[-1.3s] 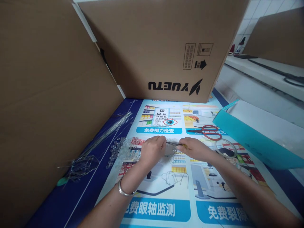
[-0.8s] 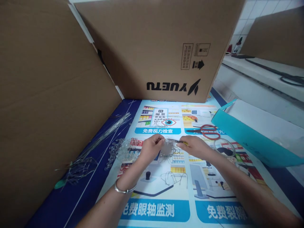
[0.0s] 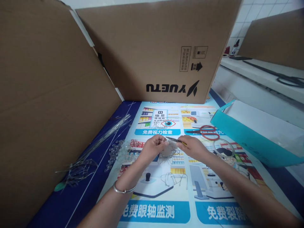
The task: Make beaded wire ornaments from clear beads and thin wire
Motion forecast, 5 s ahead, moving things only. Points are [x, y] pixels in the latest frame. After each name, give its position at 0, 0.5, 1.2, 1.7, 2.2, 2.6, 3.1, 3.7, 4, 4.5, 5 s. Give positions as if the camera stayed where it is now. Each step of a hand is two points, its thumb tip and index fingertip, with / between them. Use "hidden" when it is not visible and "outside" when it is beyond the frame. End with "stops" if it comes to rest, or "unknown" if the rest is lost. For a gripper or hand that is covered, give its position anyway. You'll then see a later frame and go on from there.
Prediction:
small pliers with yellow handles: [177, 141] [177, 141] [183, 141] [180, 142] [177, 145] stops
clear bead and wire ornament: [167, 149] [168, 148] [170, 148] [166, 151] [165, 150] [166, 151] [168, 153] [168, 155] stops
left hand: [167, 143]/[166, 142] [169, 146]/[167, 141] [165, 147]/[169, 144] [165, 150]/[162, 149] [161, 152]/[163, 150] [165, 153]/[166, 149] [165, 154]/[167, 151] [163, 156]/[165, 154] [164, 157]/[166, 154] [165, 155]/[169, 154] [163, 156]/[167, 156]
right hand: [178, 144]/[180, 145] [177, 144]/[180, 146] [185, 144]/[189, 143] [182, 145]/[187, 144] [178, 148]/[183, 146] stops

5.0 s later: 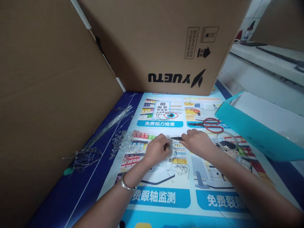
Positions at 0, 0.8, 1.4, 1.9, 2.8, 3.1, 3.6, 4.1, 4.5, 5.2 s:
small pliers with yellow handles: [180, 138] [178, 139] [178, 139] [178, 139] [179, 149] [178, 147] [177, 147] [177, 147] [177, 146] [174, 145]
right hand: [182, 142]/[186, 139] [180, 142]/[185, 140] [180, 142]/[185, 141] [180, 142]/[185, 141] [181, 151]/[185, 149] [181, 149]/[185, 147] [181, 149]/[184, 148] [181, 148]/[185, 148] [181, 148]/[184, 148] [181, 143]/[182, 144]

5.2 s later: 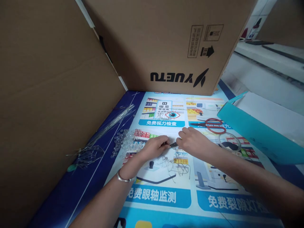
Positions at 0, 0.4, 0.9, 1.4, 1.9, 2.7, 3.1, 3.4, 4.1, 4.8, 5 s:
small pliers with yellow handles: [175, 144] [175, 145] [176, 145] [176, 146] [181, 146] [180, 151] [190, 153] [194, 154] [196, 155] stops
left hand: [167, 146]/[168, 146] [167, 146]/[169, 146] [168, 145]/[169, 146] [169, 145]/[174, 144] stops
right hand: [182, 143]/[183, 144] [182, 143]/[183, 144] [184, 143]/[184, 145] [185, 144]/[184, 145] [189, 145]/[188, 145] [190, 149]/[187, 149] [197, 155]/[197, 153] [195, 162]/[195, 148] [177, 158]/[174, 156] stops

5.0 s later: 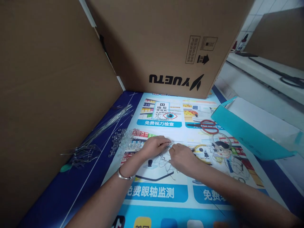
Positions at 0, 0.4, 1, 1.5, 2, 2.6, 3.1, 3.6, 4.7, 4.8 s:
left hand: [169, 143]/[173, 143] [169, 144]/[172, 143] [169, 144]/[172, 143] [169, 144]/[170, 144] [166, 148]/[169, 146] [166, 149]/[170, 146] [166, 148]/[168, 145] [165, 150]/[169, 147] [163, 149]/[164, 149] [164, 149]/[164, 149]
right hand: [174, 156]/[172, 154] [175, 159]/[174, 157] [178, 156]/[173, 148] [176, 148]/[177, 146] [172, 141]/[170, 141] [173, 144]/[172, 144] [172, 145]/[173, 145] [174, 144]/[173, 145] [174, 146]/[171, 147] [174, 146]/[171, 147]

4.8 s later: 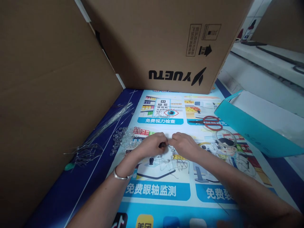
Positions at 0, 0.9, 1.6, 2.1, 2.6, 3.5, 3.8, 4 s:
left hand: [164, 148]/[165, 147] [165, 146]/[166, 145] [165, 144]/[167, 146] [169, 143]/[168, 146] [169, 144]/[169, 145] stops

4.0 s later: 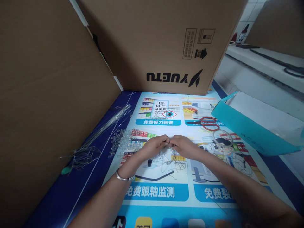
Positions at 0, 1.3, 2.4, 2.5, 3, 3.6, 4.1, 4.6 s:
small pliers with yellow handles: hidden [189, 147] [176, 148] stops
right hand: [174, 148]/[172, 148] [189, 150]/[191, 148] [185, 149]/[183, 149] [185, 149]/[183, 149] [185, 150]/[182, 149] [185, 148]/[182, 148] [184, 149]/[184, 149] [185, 149]/[183, 150]

